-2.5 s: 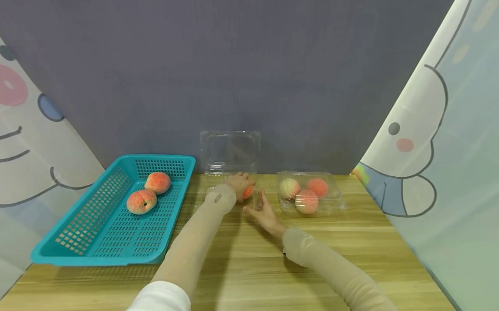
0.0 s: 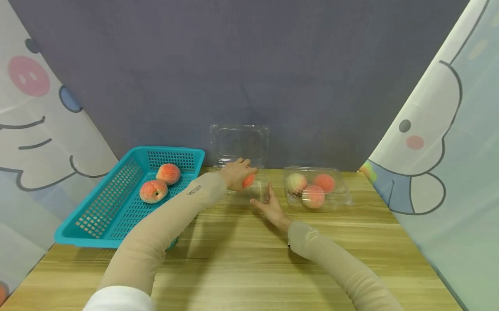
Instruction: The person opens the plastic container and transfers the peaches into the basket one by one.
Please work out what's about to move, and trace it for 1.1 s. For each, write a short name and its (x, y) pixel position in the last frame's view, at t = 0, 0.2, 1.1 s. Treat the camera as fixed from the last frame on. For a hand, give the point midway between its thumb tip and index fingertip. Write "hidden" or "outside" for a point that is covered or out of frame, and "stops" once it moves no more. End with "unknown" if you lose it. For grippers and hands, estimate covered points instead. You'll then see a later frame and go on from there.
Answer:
pink-orange peach: hidden (243, 180) (219, 184)

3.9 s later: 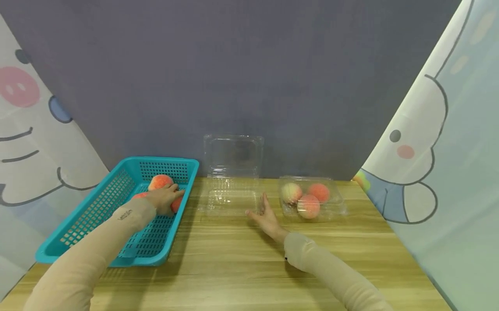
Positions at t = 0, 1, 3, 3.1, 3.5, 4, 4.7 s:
clear clamshell container of three peaches: (312, 197) (312, 197) (312, 197) (312, 197) (312, 200) (312, 201) (317, 224)
pale yellow peach: (292, 193) (292, 193) (292, 193) (292, 193) (292, 195) (293, 196) (295, 216)
left hand: (174, 205) (175, 206) (285, 224) (286, 218) (286, 210) (289, 212) (287, 238)
right hand: (256, 205) (256, 205) (361, 209) unknown

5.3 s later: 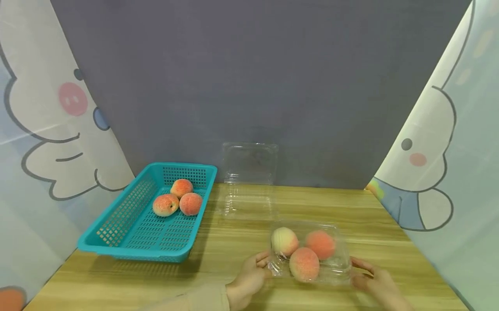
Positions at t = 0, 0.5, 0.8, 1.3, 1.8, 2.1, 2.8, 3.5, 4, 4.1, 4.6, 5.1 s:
clear clamshell container of three peaches: (309, 253) (268, 256) (253, 251) (245, 241) stops
pale yellow peach: (285, 241) (247, 245) (233, 240) (226, 232) stops
left hand: (272, 270) (223, 276) (208, 270) (200, 260) (199, 258) (198, 261) (248, 264) (262, 256) (267, 258) (269, 259) (273, 259) (275, 257)
right hand: (355, 275) (312, 280) (294, 271) (284, 258) (283, 256) (284, 256) (281, 260) (277, 256) stops

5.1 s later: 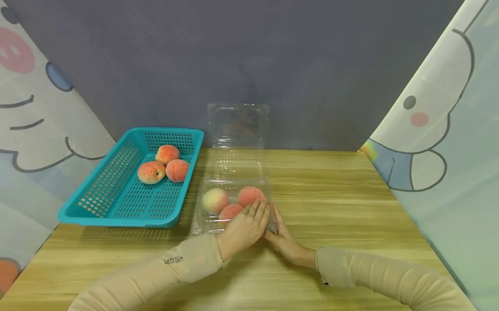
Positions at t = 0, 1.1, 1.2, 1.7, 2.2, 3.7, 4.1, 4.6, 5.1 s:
left hand: (266, 222) (266, 220) (266, 221) (245, 221) (216, 219) (212, 218) (208, 211) (206, 207) (210, 199)

